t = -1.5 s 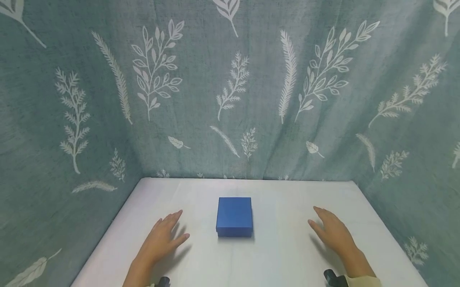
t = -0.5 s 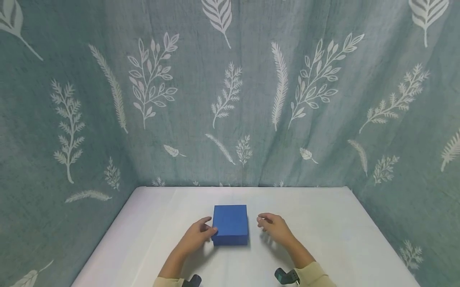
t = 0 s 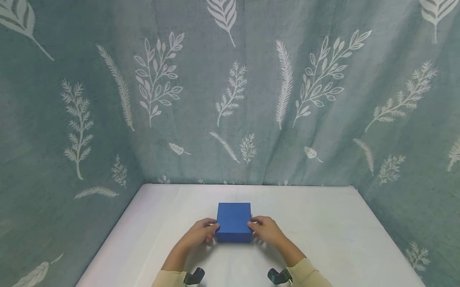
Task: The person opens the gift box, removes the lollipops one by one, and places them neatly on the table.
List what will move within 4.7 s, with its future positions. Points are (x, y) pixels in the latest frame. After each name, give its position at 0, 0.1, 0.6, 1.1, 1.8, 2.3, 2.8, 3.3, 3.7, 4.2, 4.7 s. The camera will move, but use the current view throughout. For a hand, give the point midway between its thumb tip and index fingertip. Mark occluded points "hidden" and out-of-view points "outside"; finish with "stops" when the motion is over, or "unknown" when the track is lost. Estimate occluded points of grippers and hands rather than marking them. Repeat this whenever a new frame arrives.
blue gift box lid: (234, 219) (234, 219) (234, 217) (235, 211) (245, 207) (240, 206) (234, 206) (219, 210) (203, 217) (179, 229) (168, 233)
left hand: (213, 223) (213, 222) (213, 222) (213, 217) (222, 208) (218, 204) (211, 204) (195, 211) (179, 217) (155, 230) (144, 234)
right hand: (243, 221) (242, 220) (243, 219) (245, 213) (255, 207) (252, 204) (245, 204) (229, 210) (212, 217) (188, 230) (177, 233)

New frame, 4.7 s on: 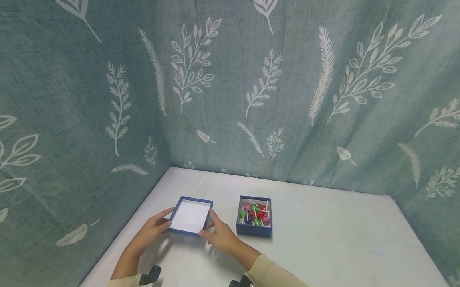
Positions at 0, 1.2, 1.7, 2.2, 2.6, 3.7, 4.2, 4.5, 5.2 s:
blue gift box lid: (190, 217) (175, 225) stops
left hand: (168, 215) (153, 222) (151, 222) (150, 222) (170, 208) (234, 207) (239, 214) (240, 212) (239, 210)
right hand: (199, 219) (183, 226) (181, 230) (185, 232) (195, 233) (241, 210) (245, 207) (240, 205) (239, 210)

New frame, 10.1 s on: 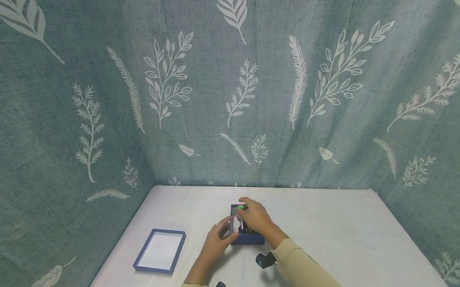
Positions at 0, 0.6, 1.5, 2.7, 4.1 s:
green lollipop: (241, 209) (249, 204) (273, 206) (277, 212) (279, 212)
right hand: (232, 204) (242, 201) (266, 203) (271, 208) (273, 208)

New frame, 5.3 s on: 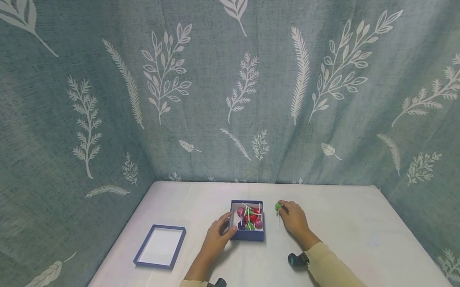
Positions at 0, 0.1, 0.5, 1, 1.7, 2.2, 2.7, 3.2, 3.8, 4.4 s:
right hand: (273, 205) (273, 204) (274, 203) (277, 203) (260, 204) (239, 201) (231, 210) (232, 212) stops

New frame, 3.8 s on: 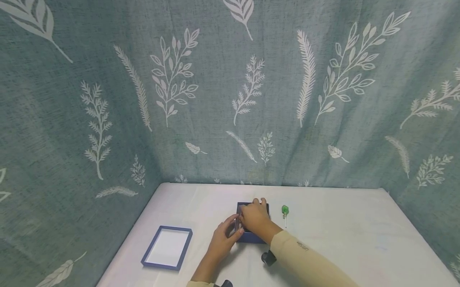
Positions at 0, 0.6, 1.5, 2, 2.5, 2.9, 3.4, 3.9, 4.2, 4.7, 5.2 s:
pink lollipop: (241, 218) (240, 216) (247, 205) (255, 199) (273, 198) (282, 200) (290, 204) (294, 205) stops
right hand: (235, 215) (237, 216) (239, 203) (247, 198) (264, 197) (274, 199) (282, 202) (286, 203) stops

